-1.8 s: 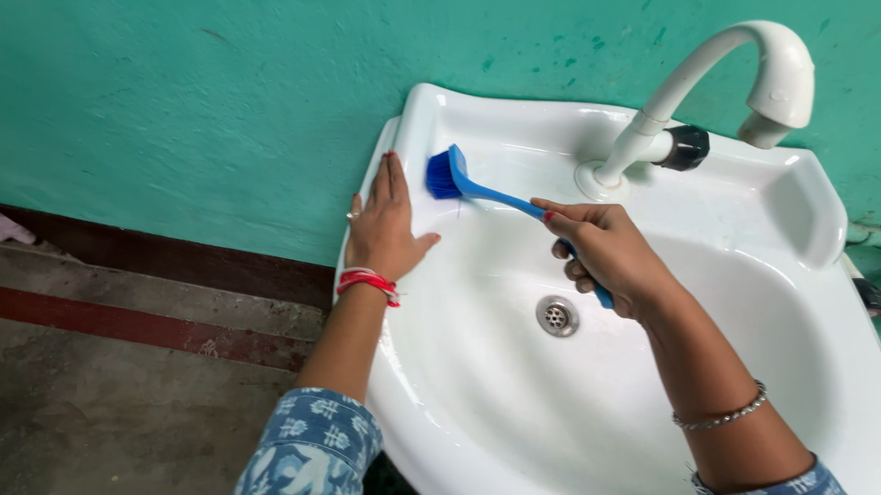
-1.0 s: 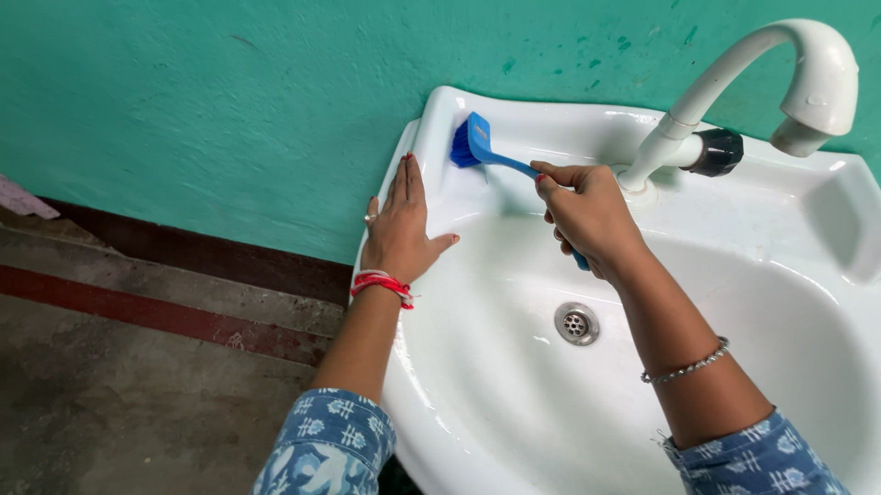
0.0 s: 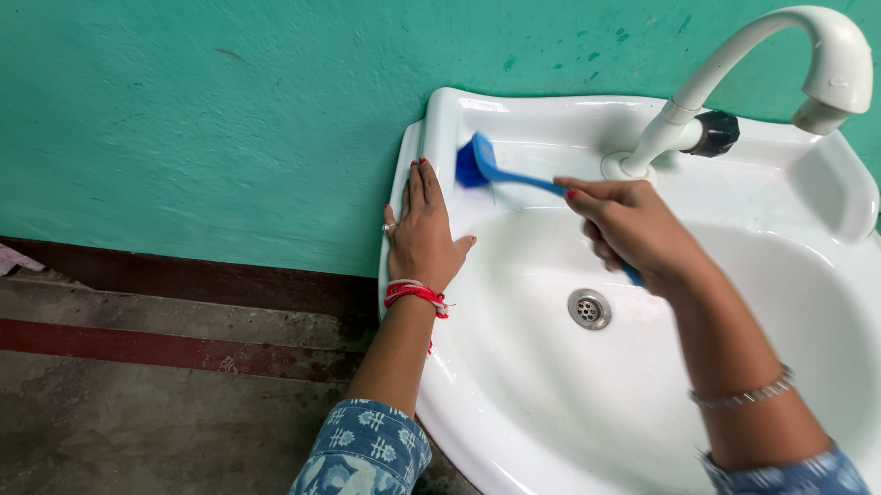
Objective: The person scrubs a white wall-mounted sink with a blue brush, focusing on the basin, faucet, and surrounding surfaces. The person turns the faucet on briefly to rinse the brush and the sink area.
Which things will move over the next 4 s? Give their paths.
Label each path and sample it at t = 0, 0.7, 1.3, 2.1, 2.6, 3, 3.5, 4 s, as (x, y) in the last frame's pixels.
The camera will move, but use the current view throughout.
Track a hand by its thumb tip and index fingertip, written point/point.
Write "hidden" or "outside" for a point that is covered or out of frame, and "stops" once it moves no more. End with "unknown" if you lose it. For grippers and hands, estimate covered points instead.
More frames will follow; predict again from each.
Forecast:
blue scrub brush: (537, 183) (531, 186) (530, 174) (537, 177) (519, 131) (517, 126) (504, 132) (482, 113)
right hand: (569, 195)/(551, 185) (567, 213)/(549, 195) (560, 203)/(544, 182) (577, 212)/(563, 190) (554, 164)/(542, 141) (555, 153)/(542, 134) (547, 153)/(535, 133) (539, 132)/(522, 112)

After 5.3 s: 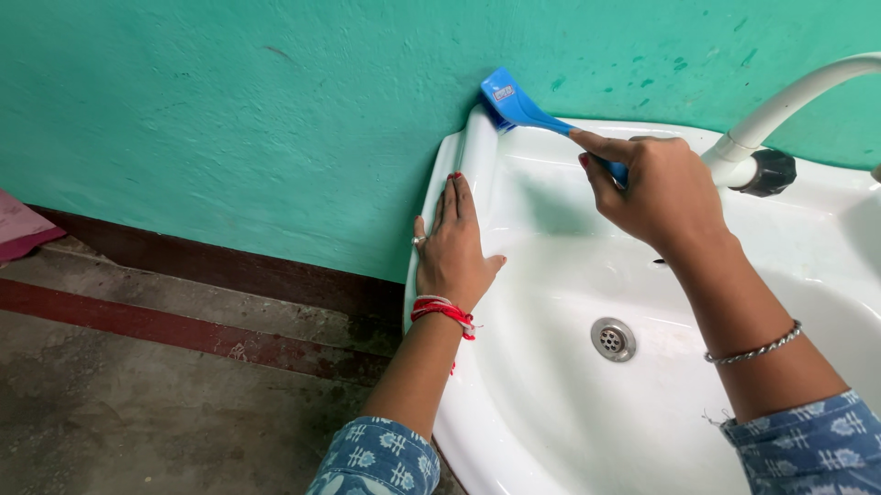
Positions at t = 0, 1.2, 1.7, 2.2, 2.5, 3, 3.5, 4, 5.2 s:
blue scrub brush: (559, 127) (566, 156) (580, 182) (585, 196) (581, 201) (575, 204) (583, 197) (612, 198) (655, 211)
right hand: (597, 163)/(584, 135) (589, 200)/(583, 171) (598, 226)/(593, 193) (608, 224)/(599, 203) (599, 219)/(583, 204) (590, 217)/(577, 201) (608, 218)/(605, 198) (639, 222)/(633, 208) (683, 244)/(695, 236)

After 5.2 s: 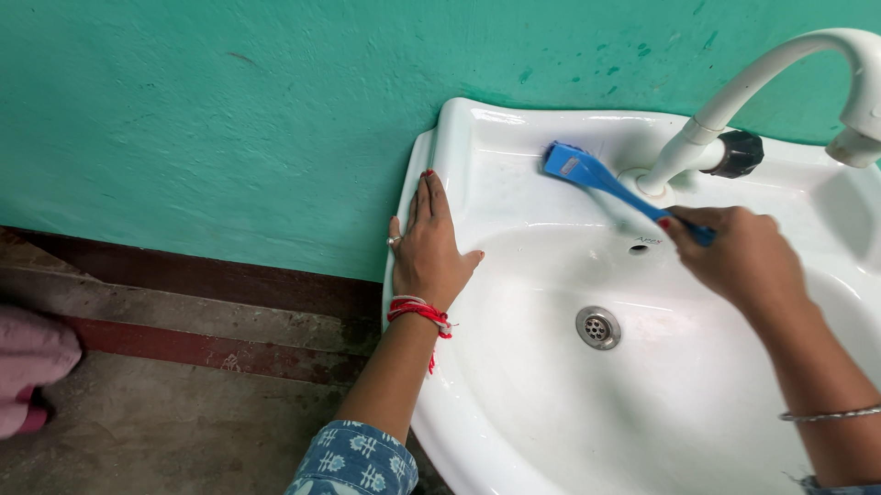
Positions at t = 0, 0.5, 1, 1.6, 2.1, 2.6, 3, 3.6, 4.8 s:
blue scrub brush: (630, 198) (619, 203) (549, 219) (512, 196) (540, 183) (538, 157) (460, 126) (474, 117) (485, 149)
left hand: (482, 258)/(429, 174) (483, 256)/(430, 174) (481, 252)/(429, 176) (500, 218)/(501, 188) (513, 189)/(524, 175) (521, 170)/(512, 152) (432, 145)/(417, 127) (453, 131)/(440, 116) (463, 164)/(447, 149)
right hand: (659, 229)/(670, 220) (640, 230)/(645, 228) (549, 229)/(530, 230) (573, 221)/(582, 186) (585, 239)/(586, 210) (576, 229)/(586, 207) (575, 228)/(585, 207) (577, 232)/(587, 212) (577, 235)/(582, 203)

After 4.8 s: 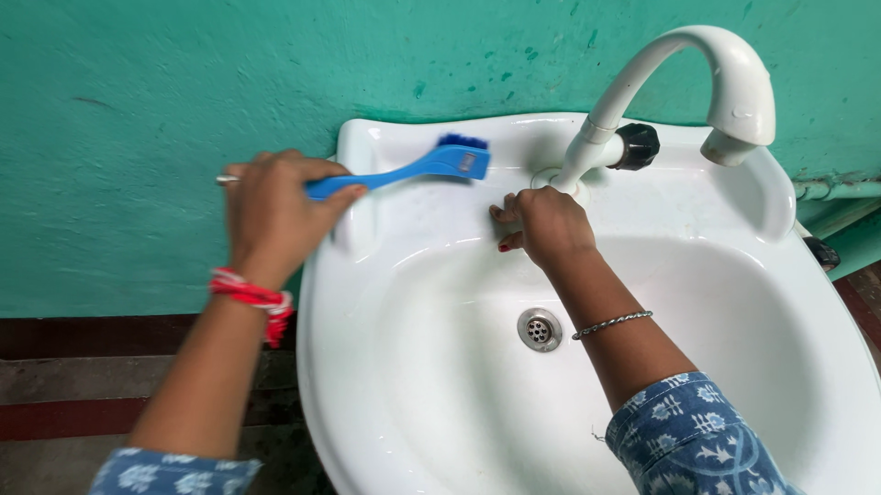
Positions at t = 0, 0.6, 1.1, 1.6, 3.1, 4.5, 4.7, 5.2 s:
blue scrub brush: (388, 177) (388, 184) (427, 191) (453, 194) (409, 188) (553, 201) (541, 204) (565, 192)
left hand: (368, 195)/(350, 182) (364, 202)/(350, 184) (408, 206)/(388, 195) (431, 206)/(413, 198) (396, 209)/(383, 179) (540, 226)/(538, 225) (555, 228)/(546, 209) (572, 218)/(566, 216)
right hand: (504, 248)/(506, 216) (505, 250)/(505, 213) (505, 247)/(506, 214) (506, 251)/(502, 211) (506, 244)/(509, 215) (683, 73)/(705, 9) (676, 62)/outside (678, 83)/(686, 17)

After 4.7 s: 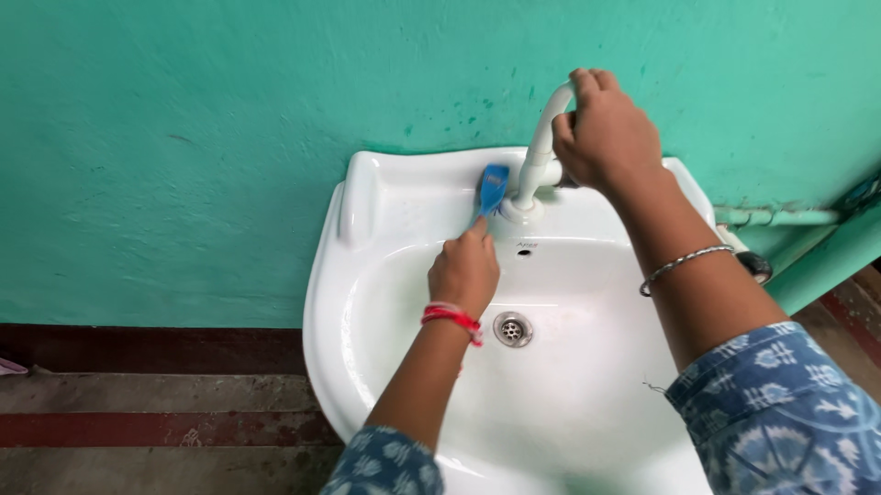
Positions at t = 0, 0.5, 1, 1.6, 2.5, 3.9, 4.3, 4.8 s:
blue scrub brush: (482, 216) (499, 205) (498, 202) (497, 212) (465, 265) (487, 204) (478, 211) (463, 216)
left hand: (492, 233)/(488, 220) (503, 224)/(502, 225) (502, 223)/(496, 222) (506, 235)/(497, 240) (467, 287)/(462, 272) (482, 221)/(482, 222) (468, 218)/(461, 218) (449, 219)/(444, 212)
right hand: (567, 112)/(581, 70) (573, 126)/(577, 81) (572, 122)/(576, 78) (579, 122)/(578, 79) (574, 122)/(571, 82) (583, 123)/(576, 82) stops

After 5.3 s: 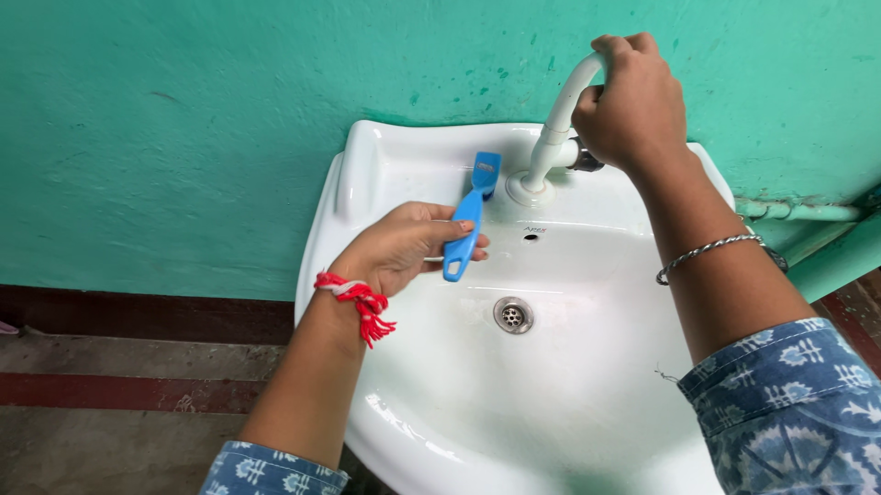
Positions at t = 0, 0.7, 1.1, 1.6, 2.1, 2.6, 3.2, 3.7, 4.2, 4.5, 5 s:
blue scrub brush: (471, 213) (453, 187) (451, 205) (465, 202) (468, 191) (479, 185) (477, 183) (479, 183) (488, 177) (483, 185) (482, 171)
left hand: (468, 227)/(473, 227) (447, 185)/(449, 195) (445, 194)/(431, 198) (452, 202)/(433, 204) (460, 187)/(444, 188) (488, 188)/(477, 176) (481, 187)/(468, 177) (484, 189)/(472, 185) (491, 195)/(475, 199) (462, 196)/(455, 192) (462, 189)/(464, 192)
right hand: (606, 94)/(603, 48) (607, 96)/(603, 49) (609, 98)/(606, 49) (606, 102)/(608, 52) (599, 107)/(605, 52) (602, 109)/(603, 51) (583, 101)/(646, 37) (520, 262)/(523, 204) (536, 255)/(512, 213) (537, 259)/(513, 210) (504, 233)/(517, 222)

